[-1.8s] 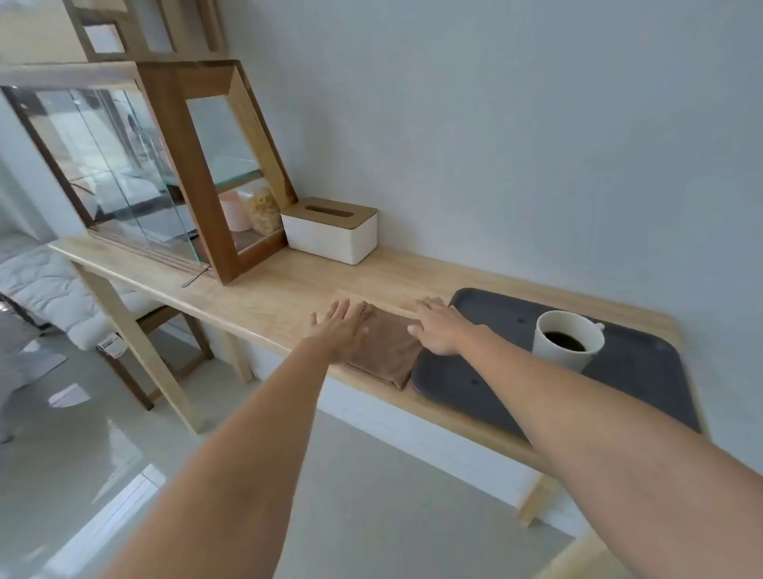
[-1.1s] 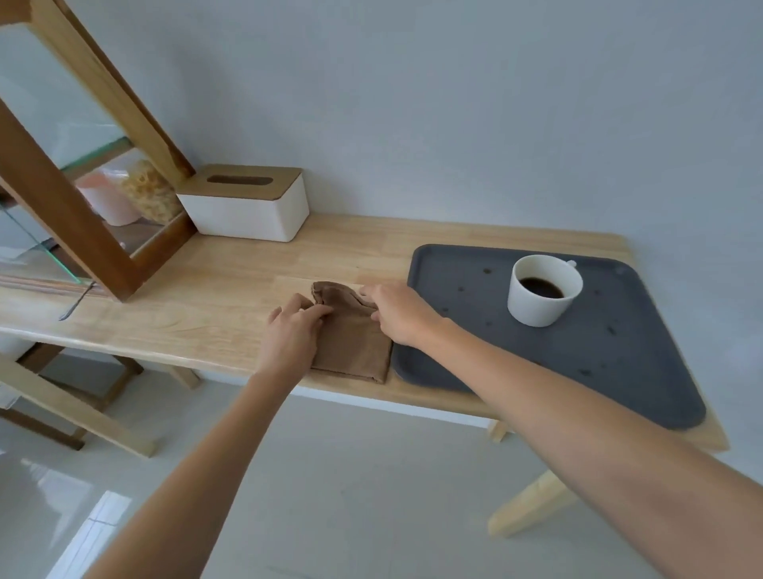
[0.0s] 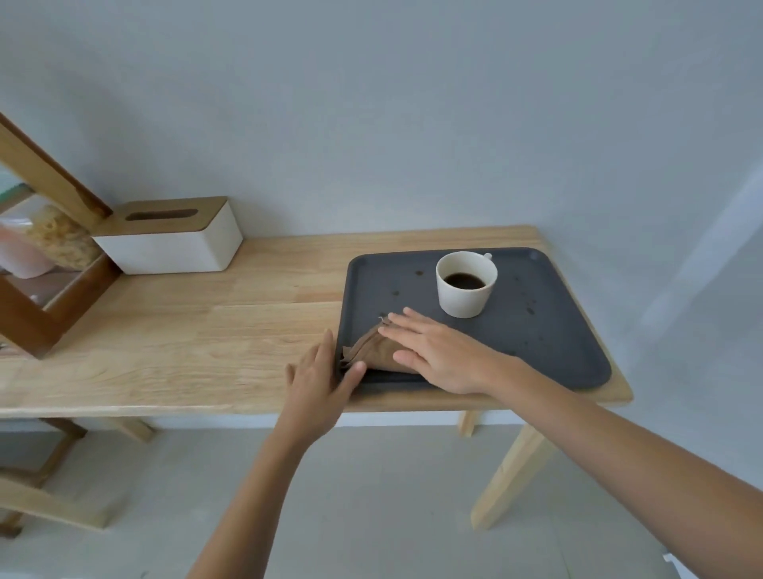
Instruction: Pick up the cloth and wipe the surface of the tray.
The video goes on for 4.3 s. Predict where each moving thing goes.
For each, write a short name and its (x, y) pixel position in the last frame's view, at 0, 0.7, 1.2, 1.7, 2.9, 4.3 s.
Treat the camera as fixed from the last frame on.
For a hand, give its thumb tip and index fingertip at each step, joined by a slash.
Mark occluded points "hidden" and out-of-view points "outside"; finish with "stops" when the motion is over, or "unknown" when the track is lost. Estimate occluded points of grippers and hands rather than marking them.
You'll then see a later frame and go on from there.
brown cloth: (384, 351) (360, 294) (361, 277) (368, 331) (374, 310) (407, 353)
right hand: (398, 350)/(381, 325) (375, 293)/(370, 276) (375, 283)/(372, 266) (384, 337)/(375, 308) (391, 316)/(388, 287) (427, 352)/(408, 327)

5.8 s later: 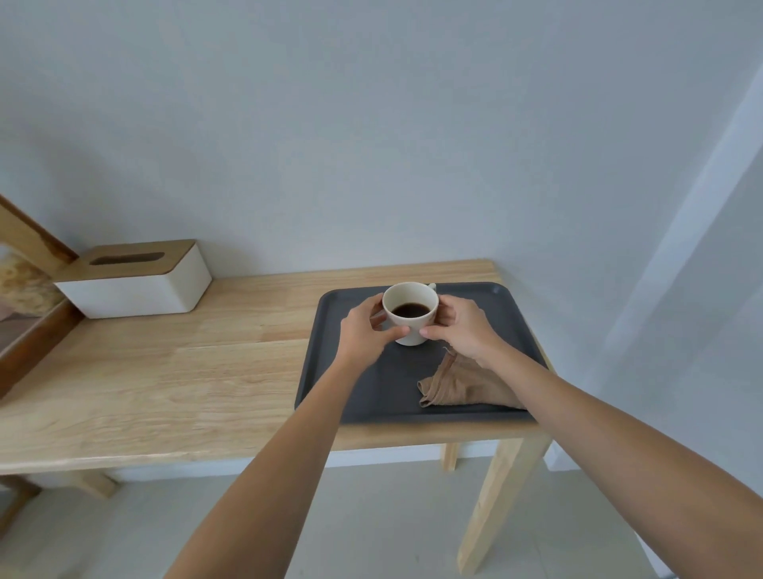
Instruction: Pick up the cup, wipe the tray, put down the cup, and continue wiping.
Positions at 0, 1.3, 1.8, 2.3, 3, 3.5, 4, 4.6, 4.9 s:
brown cloth: (465, 383) (459, 387) (425, 358) (397, 309) (448, 340) (451, 317) (461, 352) (451, 338) (449, 373)
white coffee cup: (410, 313) (348, 302) stops
left hand: (411, 330)/(393, 298) (377, 388)/(333, 357) (384, 397)/(345, 358) stops
right hand: (423, 337)/(423, 307) (465, 393)/(445, 371) (437, 359)/(415, 347) (409, 313)/(392, 302) (467, 342)/(447, 326) (467, 325)/(454, 307) (487, 361)/(467, 341) (475, 344)/(457, 326) (478, 377)/(454, 358)

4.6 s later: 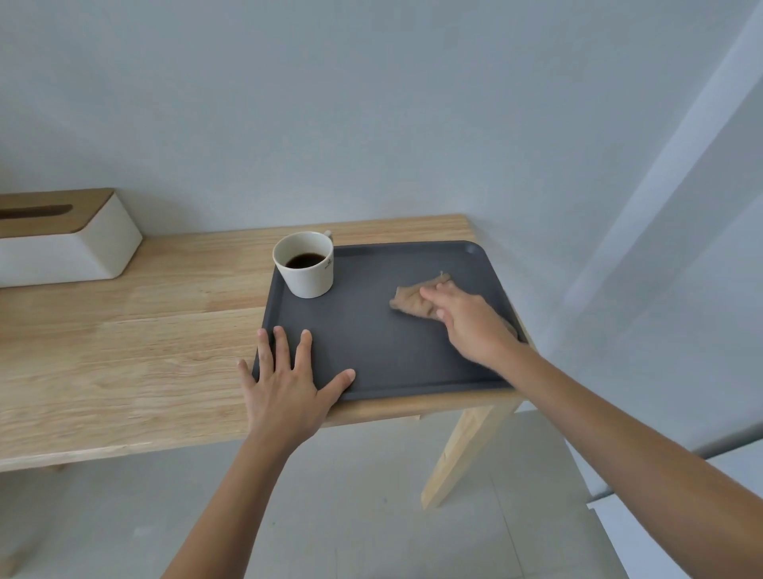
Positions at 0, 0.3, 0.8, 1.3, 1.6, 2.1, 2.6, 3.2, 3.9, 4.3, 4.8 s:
brown cloth: (418, 300) (418, 338) (406, 251) (411, 253) (430, 266) (431, 285) (397, 302) (425, 259) (419, 298) (397, 297) (432, 360)
right hand: (444, 307)/(426, 288) (448, 343)/(423, 323) (428, 266)/(420, 256) (437, 266)/(421, 240) (455, 282)/(434, 260) (461, 296)/(439, 276) (429, 315)/(397, 287) (450, 274)/(433, 248) (452, 302)/(423, 283) (429, 298)/(398, 282) (440, 339)/(418, 328)

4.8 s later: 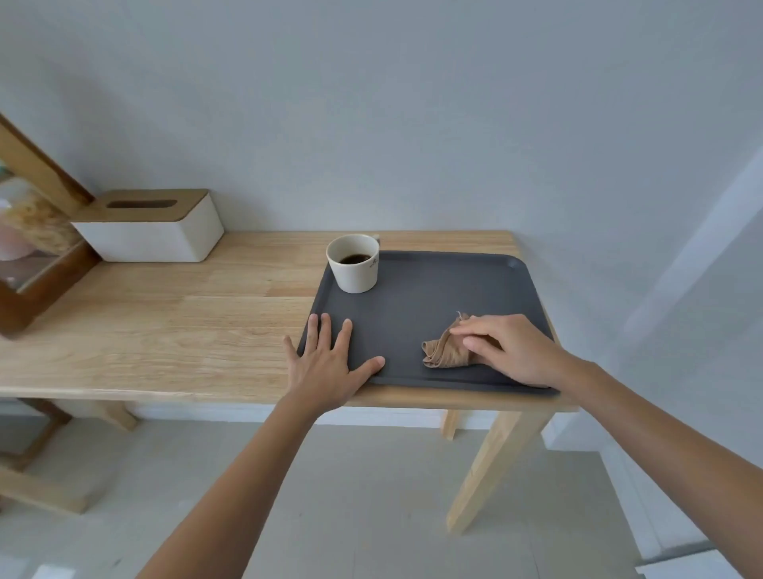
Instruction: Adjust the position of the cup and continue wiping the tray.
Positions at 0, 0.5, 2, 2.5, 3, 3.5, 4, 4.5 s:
brown cloth: (453, 347) (460, 348) (460, 348) (460, 348) (491, 353) (413, 317) (250, 264) (243, 314)
white coffee cup: (354, 263) (353, 263) (425, 276) (438, 280) (428, 279) stops
left hand: (381, 356)/(346, 318) (354, 288)/(316, 258) (413, 292)/(408, 269) (425, 300)/(413, 275) (464, 355)/(449, 337) (411, 328)/(408, 312) (220, 240)/(223, 240) (202, 313)/(207, 318)
right hand: (469, 341)/(450, 329) (384, 281)/(393, 252) (434, 296)/(455, 282) (460, 305)/(473, 294) (467, 326)/(472, 312) (415, 276)/(408, 282) (298, 207)/(297, 207) (280, 316)/(274, 313)

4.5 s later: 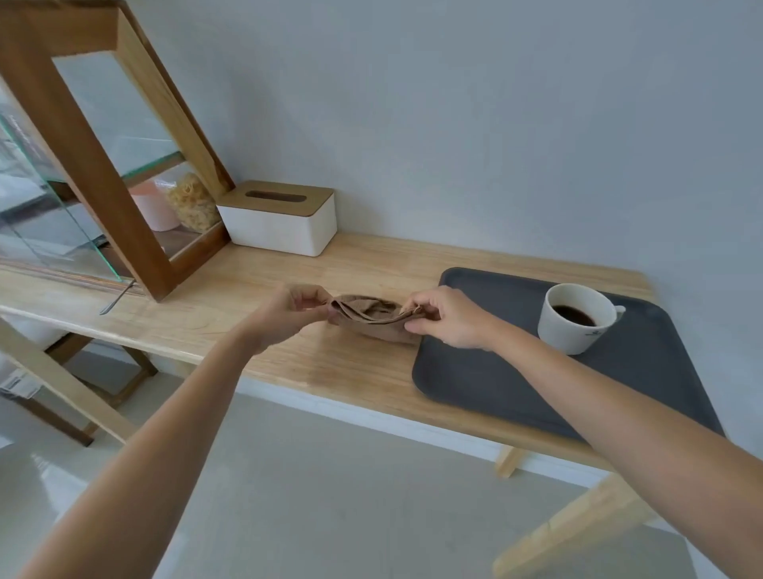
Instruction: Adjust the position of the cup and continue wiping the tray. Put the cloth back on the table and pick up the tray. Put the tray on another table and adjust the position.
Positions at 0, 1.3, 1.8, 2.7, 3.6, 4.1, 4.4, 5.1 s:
brown cloth: (376, 319) (368, 346) (348, 342) (348, 342) hidden hidden hidden hidden
white coffee cup: (575, 319) (575, 319) (575, 319) (683, 346) outside hidden hidden hidden
dark gray tray: (554, 356) (554, 356) (562, 360) (635, 387) outside hidden hidden hidden
left hand: (336, 311)/(337, 316) (348, 366)/(363, 321) (446, 319)/(442, 316) (492, 330)/(505, 304) outside outside outside outside
right hand: (406, 327)/(399, 323) (399, 360)/(405, 345) (708, 371)/(702, 359) outside unknown

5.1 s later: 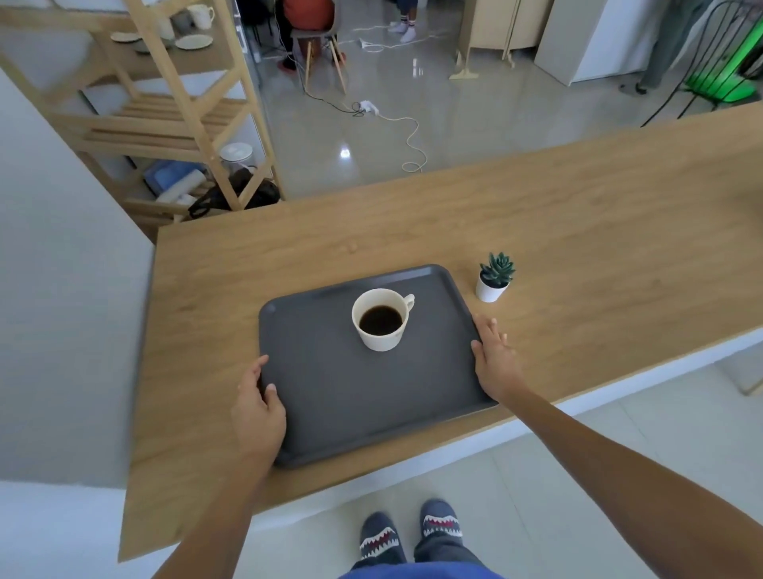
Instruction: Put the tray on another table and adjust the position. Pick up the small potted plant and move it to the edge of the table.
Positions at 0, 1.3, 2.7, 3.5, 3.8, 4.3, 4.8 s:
small succulent in white pot: (494, 277) (494, 277) (494, 277) (494, 277) (494, 277) (501, 270) (410, 199)
left hand: (268, 389)/(264, 358) (363, 349)/(359, 315) (275, 414)/(266, 381) (391, 397)/(377, 358) (493, 304)/(491, 285) (495, 277)/(513, 274) (399, 202)/(416, 202)
right hand: (477, 341)/(476, 316) (423, 312)/(409, 306) (489, 343)/(473, 312) (521, 318)/(517, 299) (531, 292)/(522, 277) (524, 289)/(507, 272) (439, 210)/(419, 196)

